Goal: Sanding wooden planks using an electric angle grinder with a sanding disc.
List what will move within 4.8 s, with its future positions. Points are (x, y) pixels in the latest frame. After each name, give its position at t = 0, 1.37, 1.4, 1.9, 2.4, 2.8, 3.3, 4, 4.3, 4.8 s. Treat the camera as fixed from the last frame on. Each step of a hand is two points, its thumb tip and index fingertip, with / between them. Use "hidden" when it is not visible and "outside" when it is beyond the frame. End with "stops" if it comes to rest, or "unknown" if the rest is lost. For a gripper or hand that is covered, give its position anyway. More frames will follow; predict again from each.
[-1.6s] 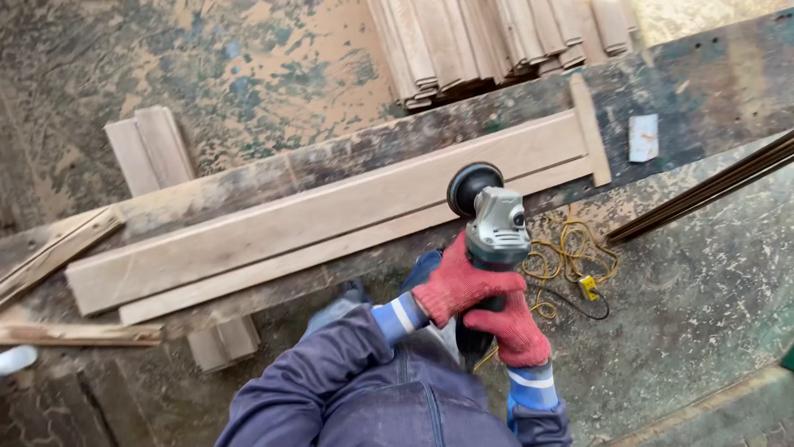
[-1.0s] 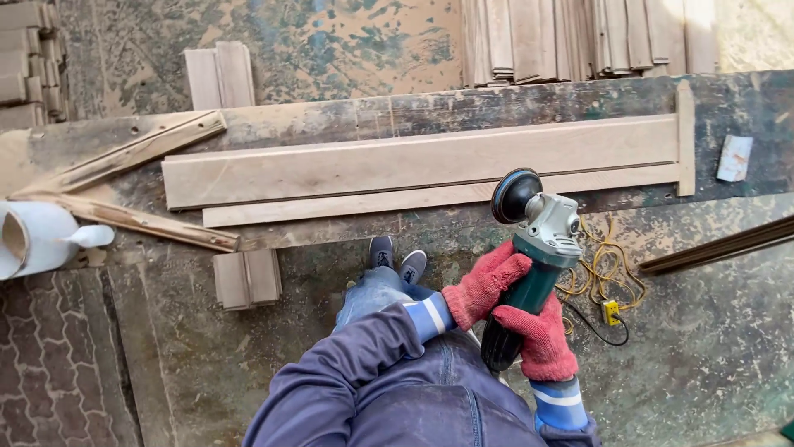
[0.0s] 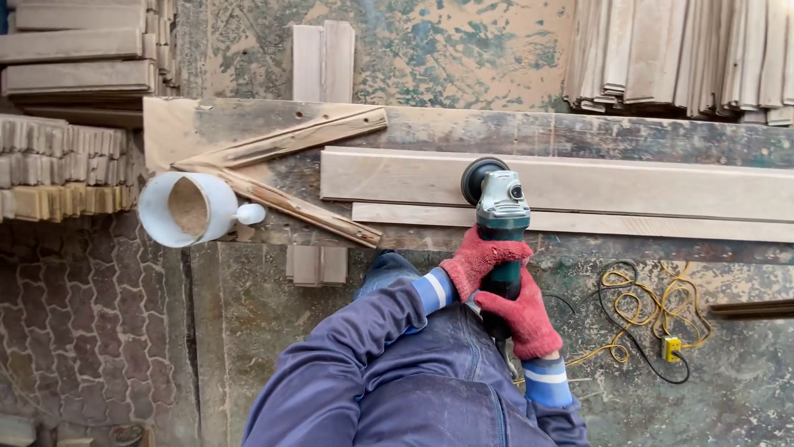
teal and silver angle grinder with sanding disc: (500, 230) (423, 194) (422, 194) (496, 205) (432, 196) (483, 210) (456, 205) (361, 195) (392, 193) (414, 203)
left hand: (529, 252)/(513, 233) (447, 216)/(433, 200) (446, 215)/(433, 200) (522, 225)/(505, 207) (455, 211)/(448, 201) (506, 231)/(490, 211) (483, 218)/(466, 209) (387, 197)/(376, 200) (419, 205)/(408, 197) (437, 212)/(426, 205)
right hand: (470, 297)/(494, 276) (404, 258)/(428, 235) (403, 258)/(427, 235) (456, 257)/(482, 244) (410, 255)/(433, 233) (448, 263)/(472, 248) (430, 266)/(453, 245) (337, 252)/(362, 223) (370, 257)/(395, 231) (392, 262)/(418, 242)

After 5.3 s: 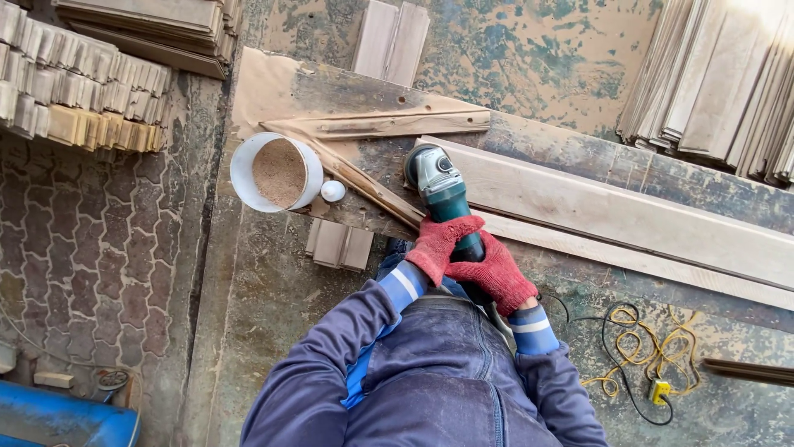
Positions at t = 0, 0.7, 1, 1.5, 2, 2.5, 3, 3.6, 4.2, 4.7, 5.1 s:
teal and silver angle grinder with sanding disc: (448, 209) (464, 209) (453, 205) (492, 213) (504, 215) (523, 226) (457, 212) (515, 216) (551, 228) (468, 221) (450, 216)
left hand: (472, 215)/(462, 217) (497, 225)/(474, 211) (475, 212)/(456, 209) (519, 229)/(501, 215) (528, 231)/(511, 220) (546, 245)/(530, 230) (483, 224)/(466, 214) (541, 237)/(523, 223) (581, 255)/(559, 233) (497, 235)/(480, 224) (480, 225)/(456, 216)
right hand: (436, 275)/(456, 245) (451, 276)/(470, 253) (437, 267)/(458, 243) (470, 276)/(492, 254) (480, 278)/(502, 256) (495, 283)/(517, 266) (441, 275)/(462, 250) (489, 273)/(507, 254) (513, 281)/(535, 269) (449, 279)/(472, 256) (436, 274)/(457, 249)

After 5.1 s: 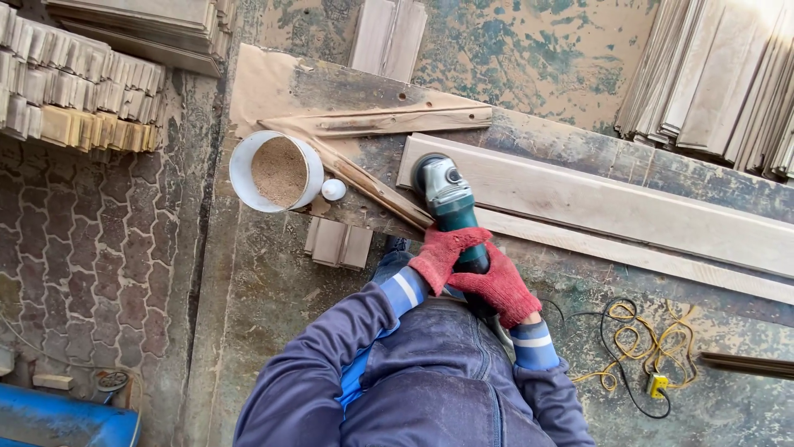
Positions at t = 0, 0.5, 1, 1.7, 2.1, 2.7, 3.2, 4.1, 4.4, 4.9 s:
teal and silver angle grinder with sanding disc: (457, 221) (514, 233) (441, 221) (477, 225) (522, 229) (442, 202) (520, 224) (449, 212) (454, 219) (544, 236)
left hand: (487, 231)/(462, 220) (535, 248)/(523, 239) (468, 227)/(454, 222) (500, 257)/(500, 245) (556, 254)/(534, 232) (471, 214)/(453, 205) (547, 248)/(530, 227) (479, 228)/(459, 219) (479, 231)/(464, 225) (563, 254)/(542, 237)
right hand: (442, 280)/(463, 255) (483, 290)/(505, 274) (425, 286)/(449, 256) (455, 289)/(478, 265) (490, 284)/(510, 270) (423, 265)/(447, 238) (485, 279)/(508, 265) (434, 277)/(456, 250) (437, 279)/(460, 250) (521, 292)/(538, 273)

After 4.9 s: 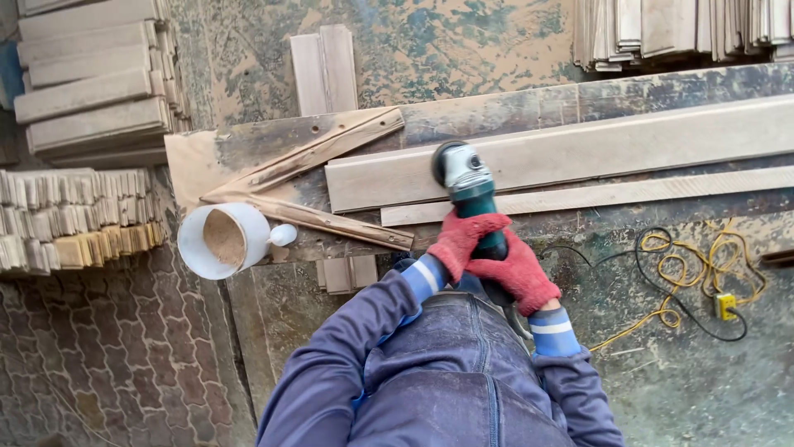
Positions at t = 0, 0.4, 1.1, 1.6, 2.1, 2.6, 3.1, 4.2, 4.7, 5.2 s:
teal and silver angle grinder with sanding disc: (475, 206) (523, 215) (513, 229) (492, 247) (478, 222) (504, 210) (523, 199) (495, 209) (523, 204) (501, 216)
left hand: (504, 216)/(485, 206) (554, 228)/(530, 214) (535, 245)/(518, 233) (510, 243)/(492, 242) (501, 223)/(487, 221) (536, 222)/(512, 209) (555, 206)/(531, 197) (534, 216)/(509, 206) (562, 214)/(534, 201) (535, 223)/(511, 216)
right hand: (460, 269)/(480, 244) (497, 274)/(517, 256) (488, 285)/(508, 264) (488, 306)/(507, 266) (470, 284)/(486, 256) (494, 274)/(511, 248) (511, 262)/(528, 241) (488, 272)/(503, 247) (507, 265)/(526, 245) (495, 281)/(509, 255)

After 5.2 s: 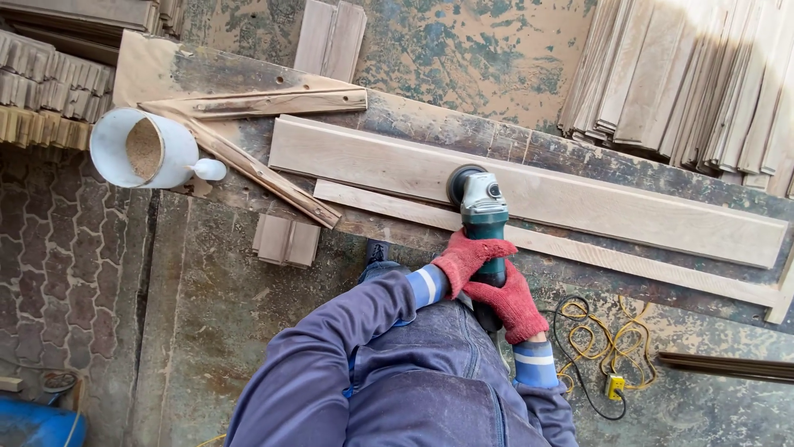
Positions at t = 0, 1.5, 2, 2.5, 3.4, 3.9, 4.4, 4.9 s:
teal and silver angle grinder with sanding disc: (484, 231) (439, 215) (513, 215) (484, 217) (493, 233) (516, 231) (479, 225) (477, 213)
left hand: (514, 246)/(493, 234) (473, 221)/(450, 217) (542, 229)/(521, 216) (512, 228)/(495, 217) (525, 249)/(506, 234) (548, 249)/(526, 232) (506, 234)/(487, 227) (504, 223)/(487, 213)
right hand: (459, 289)/(479, 270) (424, 271)/(447, 248) (487, 268)/(507, 257) (458, 272)/(478, 253) (466, 286)/(488, 270) (484, 280)/(505, 269) (458, 281)/(478, 262) (453, 270)/(473, 253)

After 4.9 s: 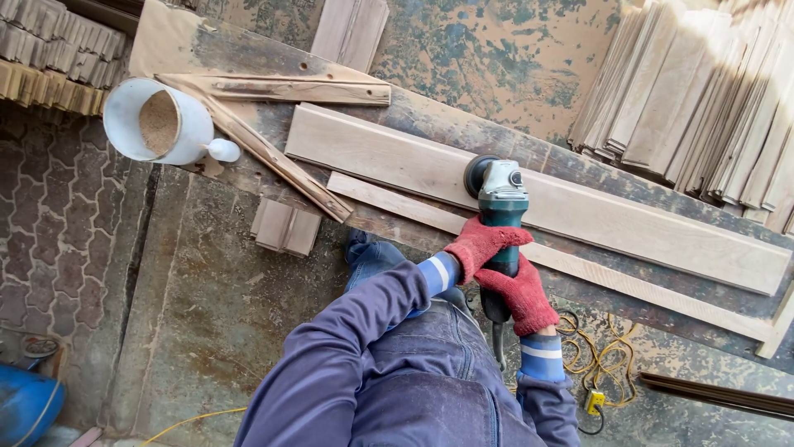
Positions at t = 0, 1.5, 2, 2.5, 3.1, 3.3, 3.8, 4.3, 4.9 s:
teal and silver angle grinder with sanding disc: (500, 222) (392, 194) (450, 205) (513, 229) (405, 214) (434, 217) (495, 230) (375, 188) (475, 211)
left hand: (526, 236)/(507, 223) (416, 206)/(404, 202) (473, 217)/(459, 208) (534, 248)/(523, 229) (427, 226)/(418, 216) (463, 232)/(448, 221) (522, 251)/(506, 233) (404, 189)/(394, 189) (504, 227)/(490, 213)
right hand: (470, 276)/(490, 261) (370, 251)/(397, 230) (417, 259)/(441, 247) (472, 275)/(493, 270) (380, 273)/(406, 251) (407, 273)/(431, 253) (460, 283)/(481, 269) (355, 254)/(381, 229) (443, 268)/(464, 252)

